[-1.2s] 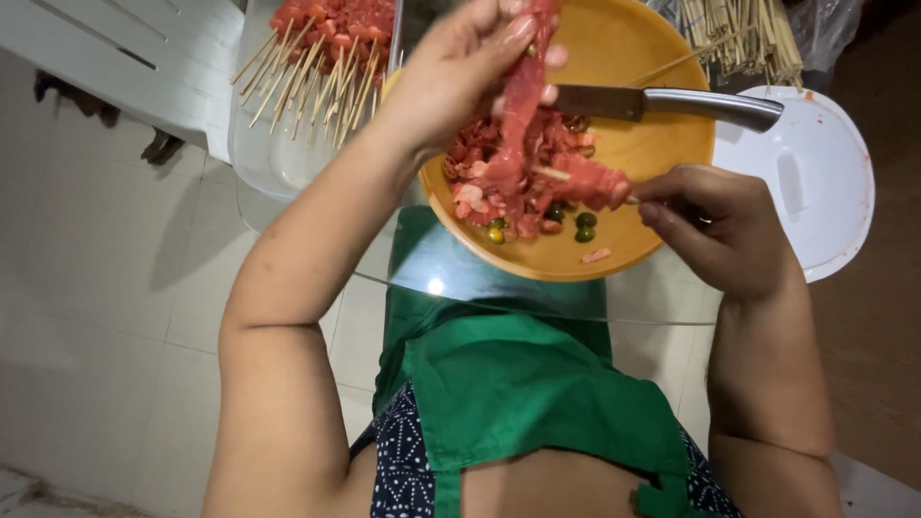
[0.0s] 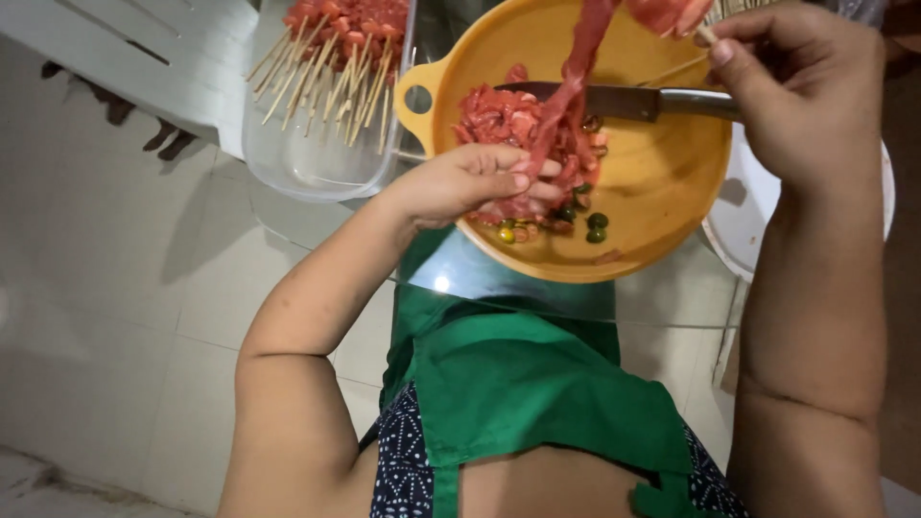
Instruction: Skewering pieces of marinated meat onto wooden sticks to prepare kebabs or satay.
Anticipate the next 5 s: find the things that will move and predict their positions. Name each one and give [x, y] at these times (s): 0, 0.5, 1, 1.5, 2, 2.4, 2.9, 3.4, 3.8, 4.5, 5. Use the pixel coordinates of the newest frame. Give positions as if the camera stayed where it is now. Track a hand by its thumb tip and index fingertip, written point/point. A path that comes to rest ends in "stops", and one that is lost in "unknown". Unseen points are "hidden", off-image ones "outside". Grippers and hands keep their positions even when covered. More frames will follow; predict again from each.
steel kitchen knife: [655, 102] [655, 102] [628, 107] [625, 125] [649, 189] [645, 221] [640, 223] [640, 177] [636, 188] [644, 190] [644, 190]
wooden skewer with meat pieces: [679, 14] [600, 48] [659, 89] [634, 124] [693, 208] [663, 201] [659, 176] [652, 144] [633, 147] [592, 215] [610, 244]
long strip of red marinated meat: [566, 98] [526, 100] [502, 119] [495, 123] [498, 134] [486, 151] [510, 156] [520, 141] [497, 108] [539, 149] [567, 187]
left hand: [531, 185]/[561, 170] [534, 152]/[551, 159] [495, 136]/[499, 120] [494, 137]/[503, 101] [487, 164]/[519, 88] [482, 191]/[521, 110] [510, 193]/[549, 135] [520, 150]/[540, 111] [507, 125]/[506, 83] [550, 161]/[548, 131] [580, 206]/[581, 167]
right hand: [715, 40]/[717, 33] [643, 81]/[640, 73] [676, 115]/[690, 99] [665, 158]/[696, 144] [720, 237]/[710, 224] [680, 233]/[658, 232] [668, 228]/[667, 257] [652, 189]/[664, 219] [651, 189]/[672, 185] [618, 256]/[612, 241] [634, 285]/[626, 265]

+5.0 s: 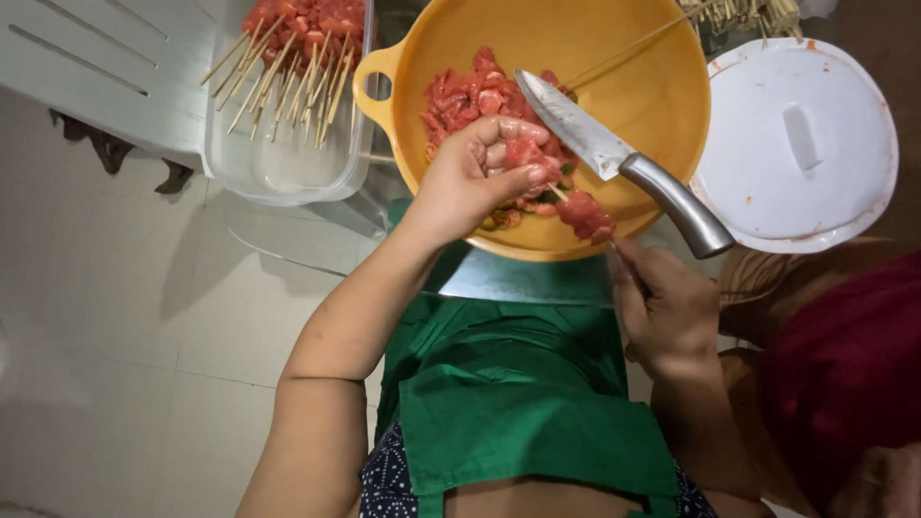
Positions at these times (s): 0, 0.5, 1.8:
long strip of red marinated meat: [530, 155] [539, 164] [557, 177]
left hand: [545, 173]/[543, 132] [557, 179]/[554, 143] [549, 152]/[557, 142]
right hand: [617, 258]/[606, 237] [613, 255]/[603, 238] [600, 250]/[594, 236]

